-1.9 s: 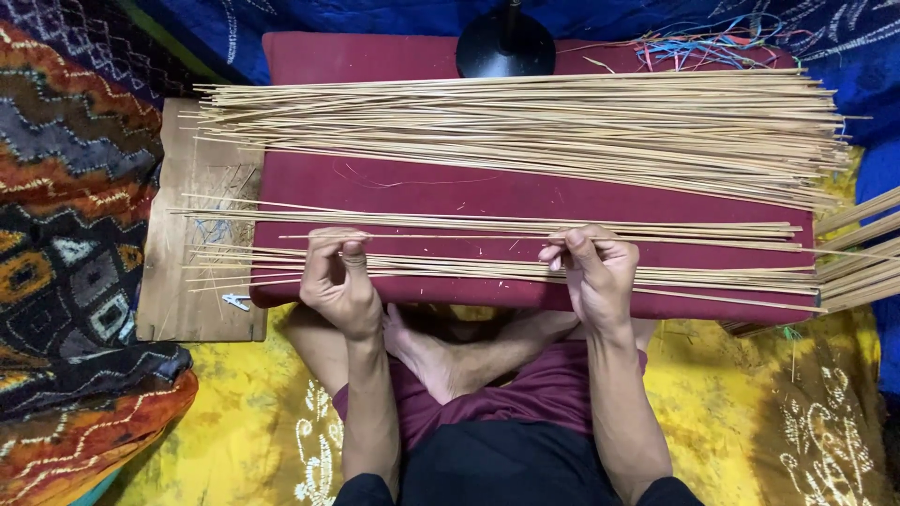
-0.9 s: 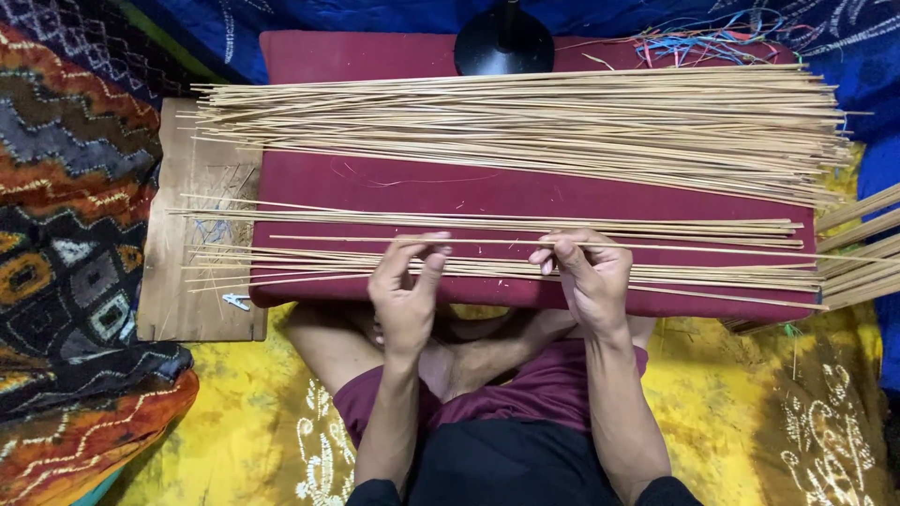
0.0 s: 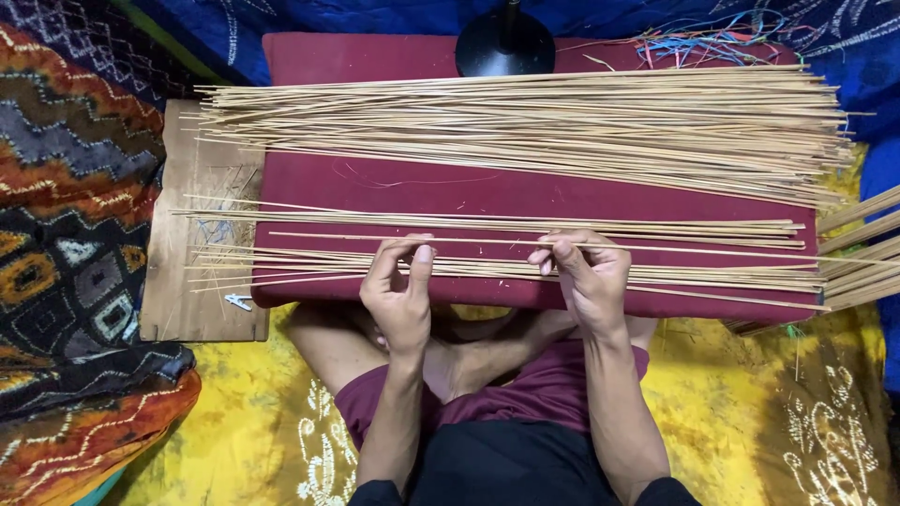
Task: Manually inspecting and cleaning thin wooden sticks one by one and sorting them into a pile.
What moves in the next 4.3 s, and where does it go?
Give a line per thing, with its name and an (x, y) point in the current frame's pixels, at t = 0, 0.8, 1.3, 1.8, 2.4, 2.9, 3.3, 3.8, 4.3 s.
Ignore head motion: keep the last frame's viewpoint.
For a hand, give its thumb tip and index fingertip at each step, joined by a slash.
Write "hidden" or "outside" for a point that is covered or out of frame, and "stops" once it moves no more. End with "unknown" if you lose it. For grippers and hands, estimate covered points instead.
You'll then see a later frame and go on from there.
thin wooden stick: (598, 246) (597, 247) (597, 245) (603, 246) (604, 243) (603, 224) (607, 232) (611, 219) (611, 214)
left hand: (428, 245)/(429, 245) (423, 241)/(423, 250) (455, 252)/(456, 254) (430, 245)/(439, 247) (404, 242)/(414, 243) (412, 243)/(416, 242) (407, 244)/(413, 246) (430, 245)/(435, 247) (438, 248)/(443, 250)
right hand: (559, 243)/(546, 242) (550, 246)/(539, 244) (553, 244)/(540, 240) (524, 253)/(517, 259) (570, 239)/(548, 235) (545, 248)/(538, 260) (517, 266)/(551, 188) (518, 235)/(509, 243) (519, 239)/(510, 248)

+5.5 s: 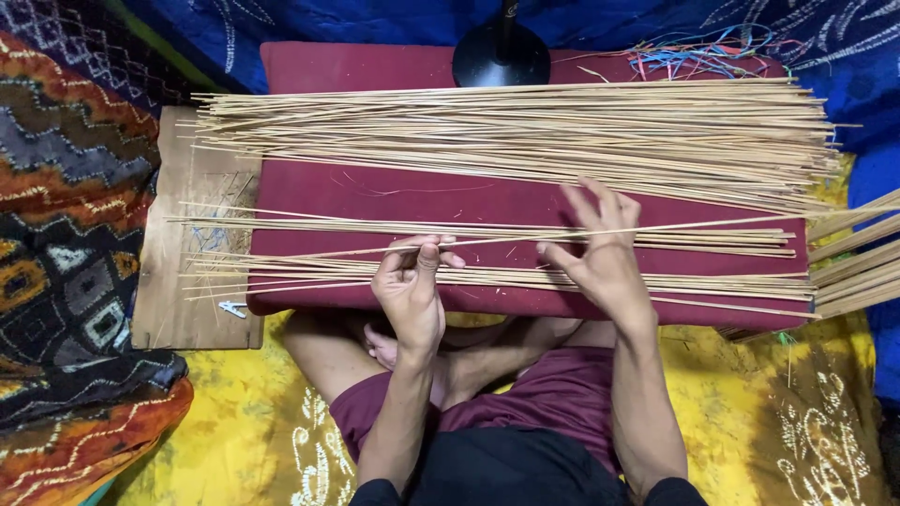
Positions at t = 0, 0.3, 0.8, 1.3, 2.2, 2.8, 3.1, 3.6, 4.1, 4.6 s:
thin wooden stick: (593, 233) (592, 228) (602, 212) (598, 230) (569, 262) (567, 275) (563, 274) (563, 274) (556, 264) (553, 265)
left hand: (428, 241)/(434, 241) (443, 232)/(448, 229) (428, 215)/(425, 210) (419, 230)/(422, 226) (478, 263)/(478, 267) (498, 281)/(504, 286) (454, 269)/(459, 276) (482, 266)/(464, 273) (484, 262)/(465, 271) (476, 261)/(457, 270)
right hand: (539, 249)/(559, 192) (591, 221)/(570, 218) (648, 208)/(623, 209) (621, 223)/(598, 227) (556, 260)/(545, 260) (544, 262)/(544, 278) (506, 276)/(503, 272) (520, 284)/(525, 268) (578, 267)/(516, 265) (538, 265)/(522, 261)

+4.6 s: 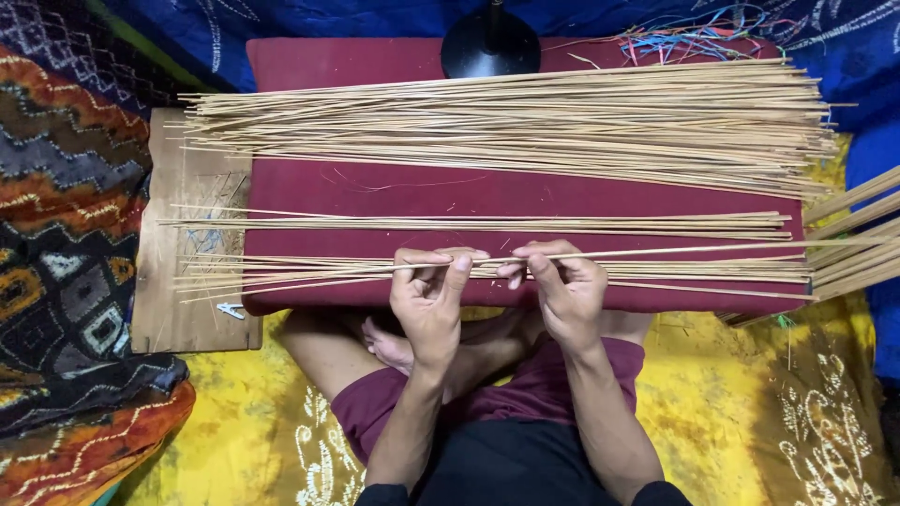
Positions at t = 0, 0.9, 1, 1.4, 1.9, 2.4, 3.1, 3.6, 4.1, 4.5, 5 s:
thin wooden stick: (546, 257) (544, 261) (541, 262) (540, 263) (541, 264) (540, 255) (541, 251) (544, 247) (534, 249) (528, 259) (523, 261)
left hand: (467, 255)/(449, 265) (472, 257)/(445, 269) (477, 262)/(449, 272) (474, 268)/(446, 275) (464, 264)/(439, 272) (464, 262)/(439, 270) (468, 258)/(440, 266) (468, 257)/(440, 265) (458, 252)/(435, 260) (486, 263)/(461, 272) (456, 262)/(430, 264)
right hand: (531, 258)/(515, 254) (510, 266)/(505, 260) (511, 265)/(507, 264) (577, 249)/(500, 265) (511, 268)/(494, 272) (517, 262)/(504, 251) (517, 259)/(507, 262) (501, 271)/(492, 277) (518, 255)/(506, 236) (521, 243)/(515, 260) (517, 262)/(508, 264)

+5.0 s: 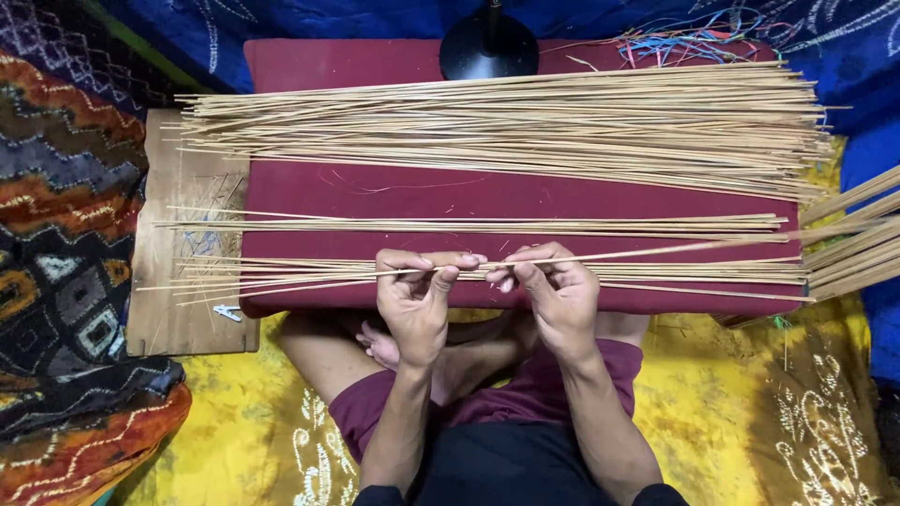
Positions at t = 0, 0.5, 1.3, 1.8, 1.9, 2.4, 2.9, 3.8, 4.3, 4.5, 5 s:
thin wooden stick: (523, 263) (521, 265) (516, 265) (509, 263) (497, 264) (503, 262) (504, 268) (506, 265) (499, 266) (491, 261) (497, 268)
left hand: (457, 263)/(430, 265) (478, 267)/(453, 278) (466, 254)/(440, 259) (467, 262)/(442, 265) (463, 258)/(442, 263) (447, 256)/(432, 259) (452, 252)/(427, 257) (471, 251)/(433, 258) (479, 254)/(444, 261) (477, 254)/(436, 258) (436, 243)/(422, 258)
right hand: (517, 264)/(508, 265) (525, 256)/(514, 274) (526, 260)/(519, 265) (532, 254)/(521, 261) (533, 257)/(522, 264) (539, 258)/(525, 258) (515, 269)/(500, 268) (522, 265)/(505, 264) (535, 257)/(522, 256) (534, 255)/(535, 237) (516, 265)/(507, 272)

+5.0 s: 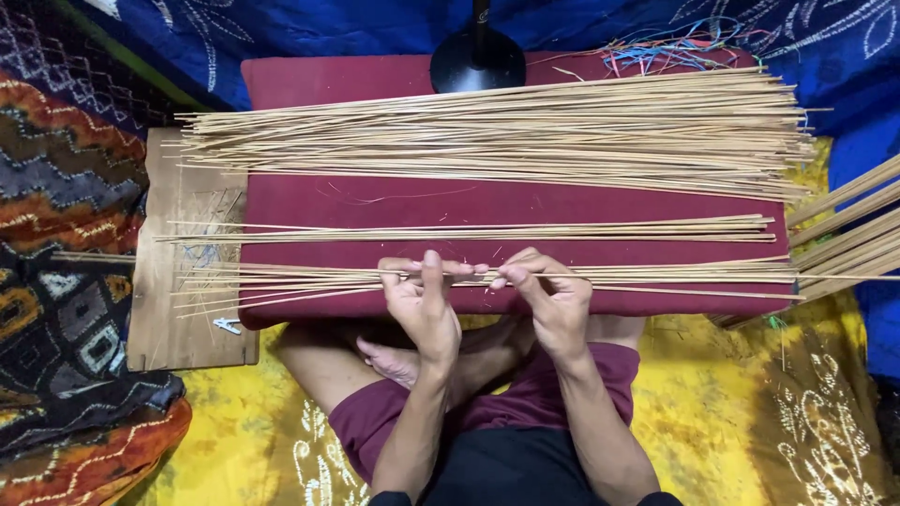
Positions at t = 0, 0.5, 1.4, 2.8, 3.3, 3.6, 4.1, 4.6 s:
left hand: (429, 250)/(417, 265) (488, 273)/(444, 250) (488, 275)/(466, 260) (465, 258)/(450, 257) (482, 265)/(463, 256) (482, 265)/(459, 253) (466, 268)/(469, 273) (461, 265)/(469, 270)
right hand: (508, 269)/(499, 276) (534, 254)/(522, 261) (551, 254)/(538, 261) (546, 254)/(532, 261) (563, 249)/(549, 258) (557, 251)/(547, 260) (541, 260)/(519, 251) (498, 268)/(489, 279)

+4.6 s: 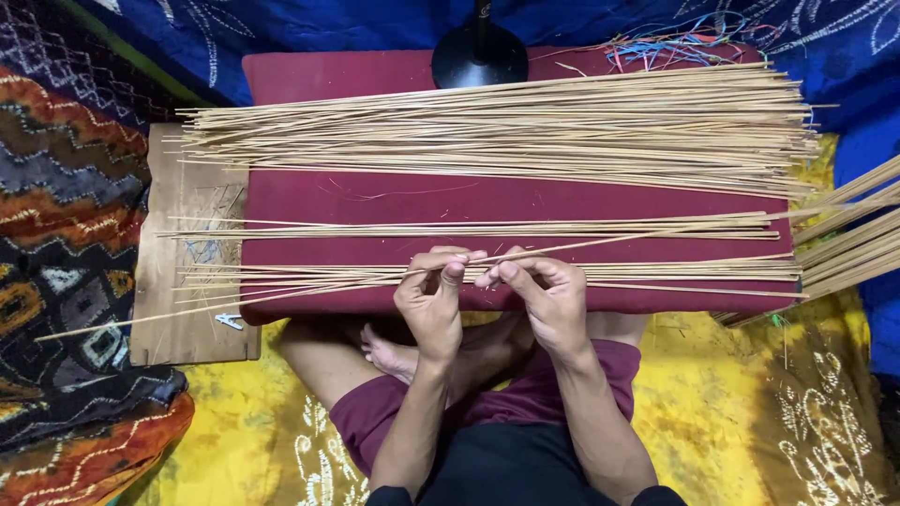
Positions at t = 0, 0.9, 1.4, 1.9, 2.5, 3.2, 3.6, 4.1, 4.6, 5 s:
left hand: (462, 261)/(470, 266) (449, 252)/(457, 258) (489, 266)/(466, 255) (478, 266)/(457, 253) (488, 257)/(485, 256) (484, 252)/(487, 250) (481, 255)/(481, 247) (487, 252)/(478, 244) (495, 262)/(481, 234) (482, 256)/(484, 255)
right hand: (500, 265)/(491, 276) (569, 244)/(541, 247) (563, 256)/(538, 259) (580, 246)/(555, 253) (575, 250)/(549, 255) (575, 246)/(550, 252) (567, 243)/(544, 249) (548, 247)/(539, 249) (555, 247)/(544, 255) (550, 254)/(540, 264)

